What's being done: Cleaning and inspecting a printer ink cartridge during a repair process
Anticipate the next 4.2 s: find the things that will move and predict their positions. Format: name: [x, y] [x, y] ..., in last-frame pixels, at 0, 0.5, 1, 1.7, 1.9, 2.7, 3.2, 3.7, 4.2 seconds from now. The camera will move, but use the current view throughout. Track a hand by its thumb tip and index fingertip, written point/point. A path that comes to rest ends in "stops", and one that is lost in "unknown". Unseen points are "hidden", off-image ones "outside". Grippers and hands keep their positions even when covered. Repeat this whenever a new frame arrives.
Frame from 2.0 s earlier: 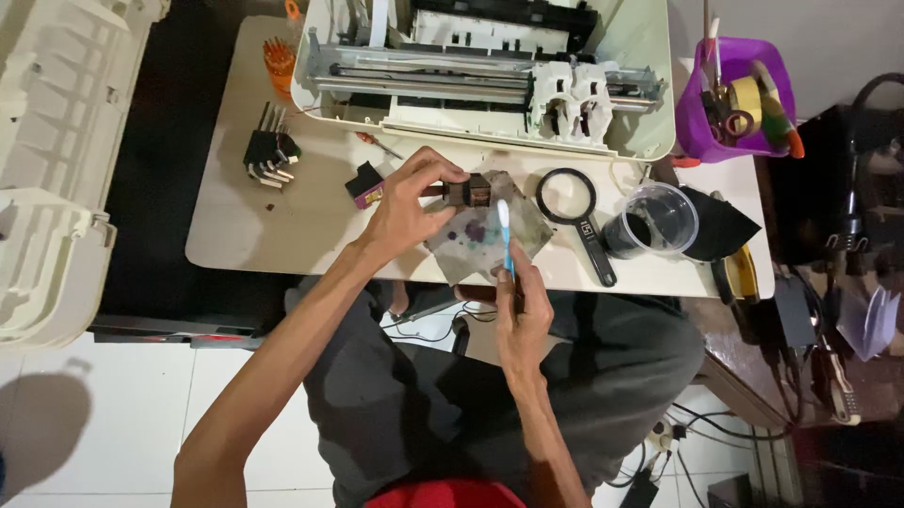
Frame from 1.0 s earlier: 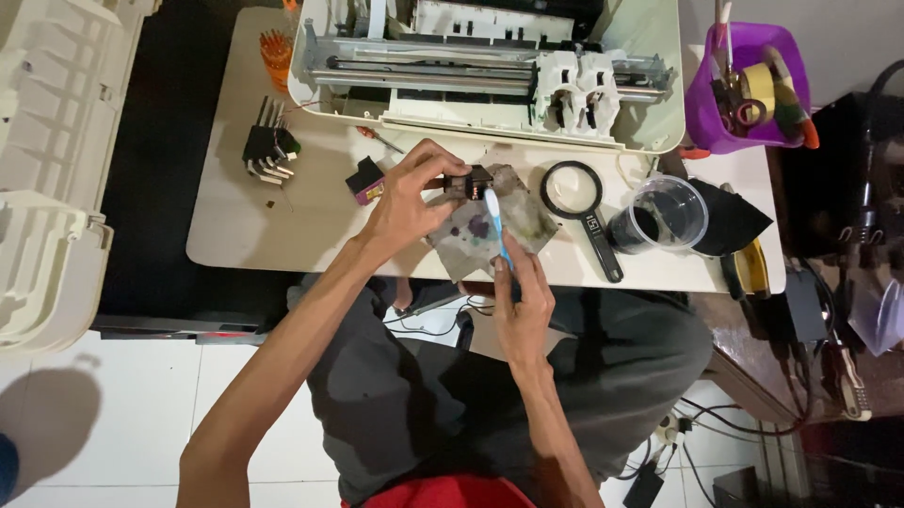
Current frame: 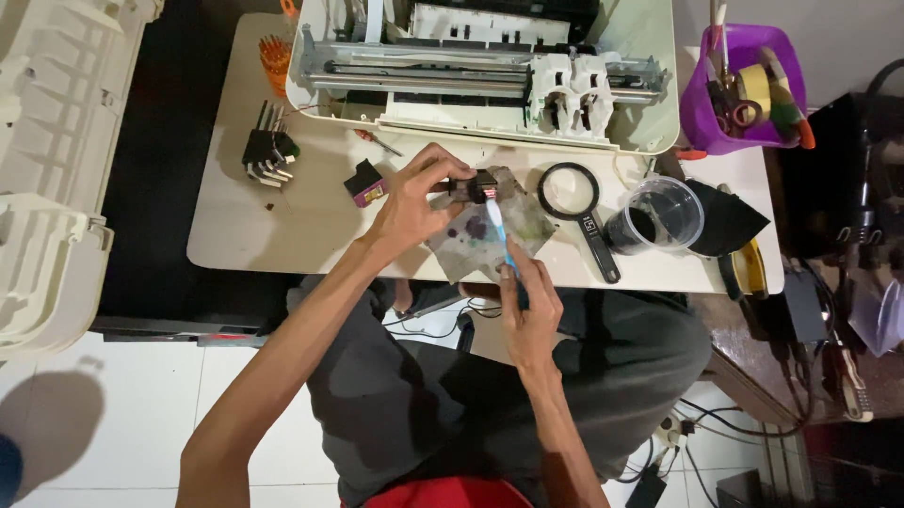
blue and white toothbrush: [507, 251] [512, 245] [506, 247] [512, 244] [504, 252] [506, 251] [511, 252] [515, 245] [517, 285]
right hand: [510, 268]/[508, 237] [513, 264]/[514, 234] [512, 262]/[508, 233] [515, 264]/[515, 236] [505, 268]/[503, 240] [508, 267]/[508, 240] [514, 268]/[513, 239] [516, 264]/[516, 235] [516, 294]/[513, 273]

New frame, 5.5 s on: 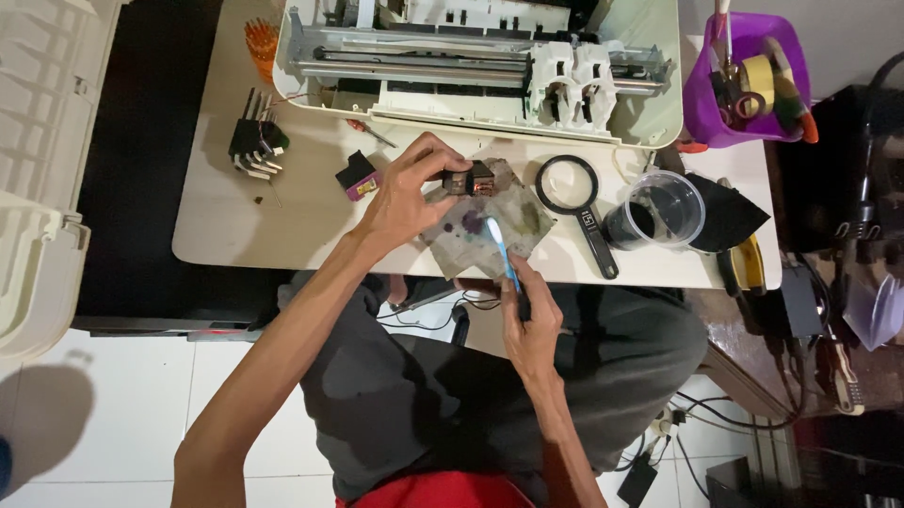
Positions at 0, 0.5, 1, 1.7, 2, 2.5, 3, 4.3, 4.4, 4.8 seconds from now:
blue and white toothbrush: [508, 267] [496, 241] [503, 241] [497, 251] [530, 255] [504, 239] [501, 246] [516, 236] [506, 242] [508, 244]
right hand: [511, 280]/[512, 254] [502, 256]/[500, 225] [505, 260]/[506, 231] [498, 266]/[497, 239] [533, 272]/[534, 245] [506, 255]/[507, 225] [502, 262]/[503, 236] [516, 254]/[517, 226] [508, 259]/[508, 229] [511, 258]/[509, 230]

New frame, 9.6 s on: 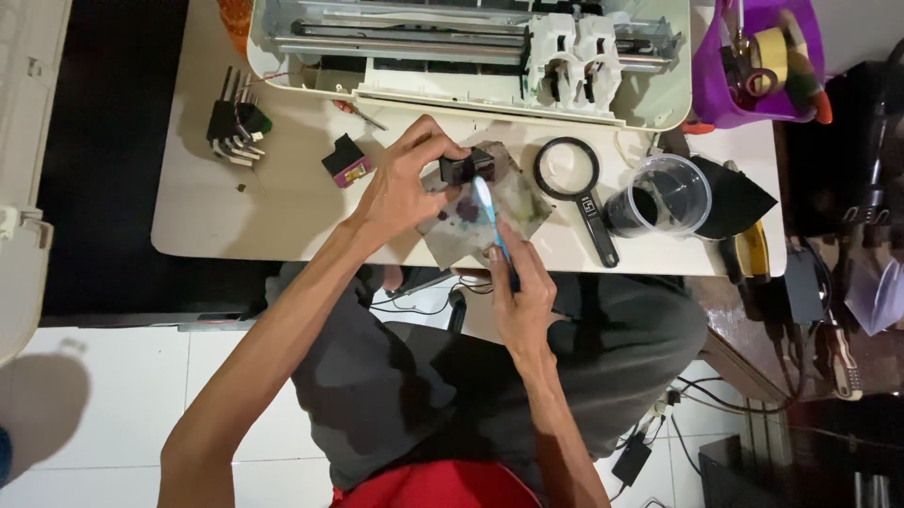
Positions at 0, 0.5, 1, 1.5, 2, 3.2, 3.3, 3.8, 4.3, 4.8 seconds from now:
blue and white toothbrush: [499, 233] [509, 227] [518, 225] [513, 227] [514, 224] [515, 224] [509, 227] stops
right hand: [499, 248]/[499, 216] [507, 247]/[511, 214] [518, 241]/[521, 214] [513, 245]/[516, 213] [516, 241]/[520, 208] [515, 242]/[520, 211] [510, 243]/[514, 212] [499, 248]/[501, 216] [506, 247]/[511, 214] [508, 242]/[510, 208]

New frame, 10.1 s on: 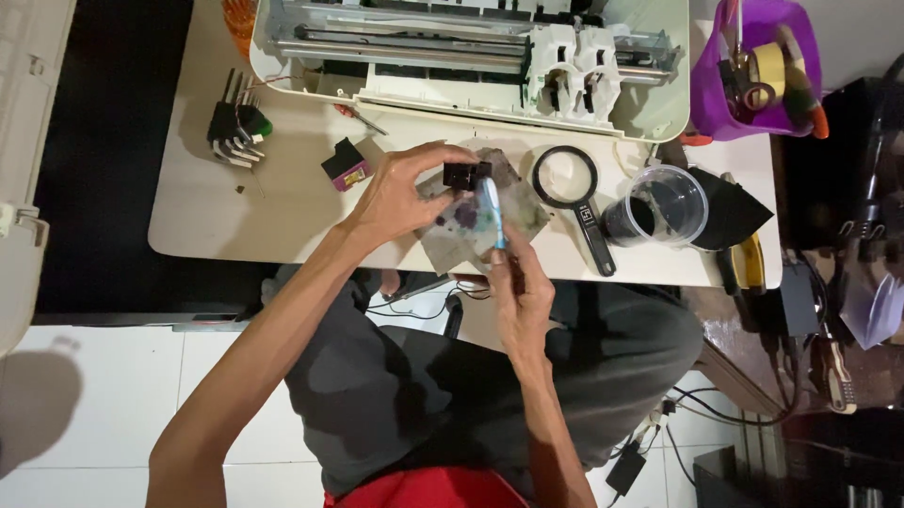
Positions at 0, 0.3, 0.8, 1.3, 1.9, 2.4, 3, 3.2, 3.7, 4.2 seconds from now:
black ink cartridge: [466, 175] [468, 176] [468, 177] [467, 181] [468, 179] [461, 181] [466, 198] [464, 203] [458, 203] [453, 186]
blue and white toothbrush: [499, 236] [508, 233] [506, 233] [507, 232] [500, 234] [519, 253] stops
left hand: [462, 195]/[478, 165] [462, 191]/[479, 161] [466, 193]/[477, 166] [466, 198]/[477, 171] [470, 199]/[471, 169] [469, 205]/[467, 172] [470, 227]/[470, 186] [485, 207]/[479, 186] [460, 211]/[463, 187] [444, 210]/[467, 174]
right hand: [497, 253]/[501, 224] [508, 251]/[512, 224] [503, 254]/[508, 222] [507, 248]/[511, 220] [500, 251]/[504, 220] [526, 251]/[521, 226] [531, 257]/[521, 234] stops

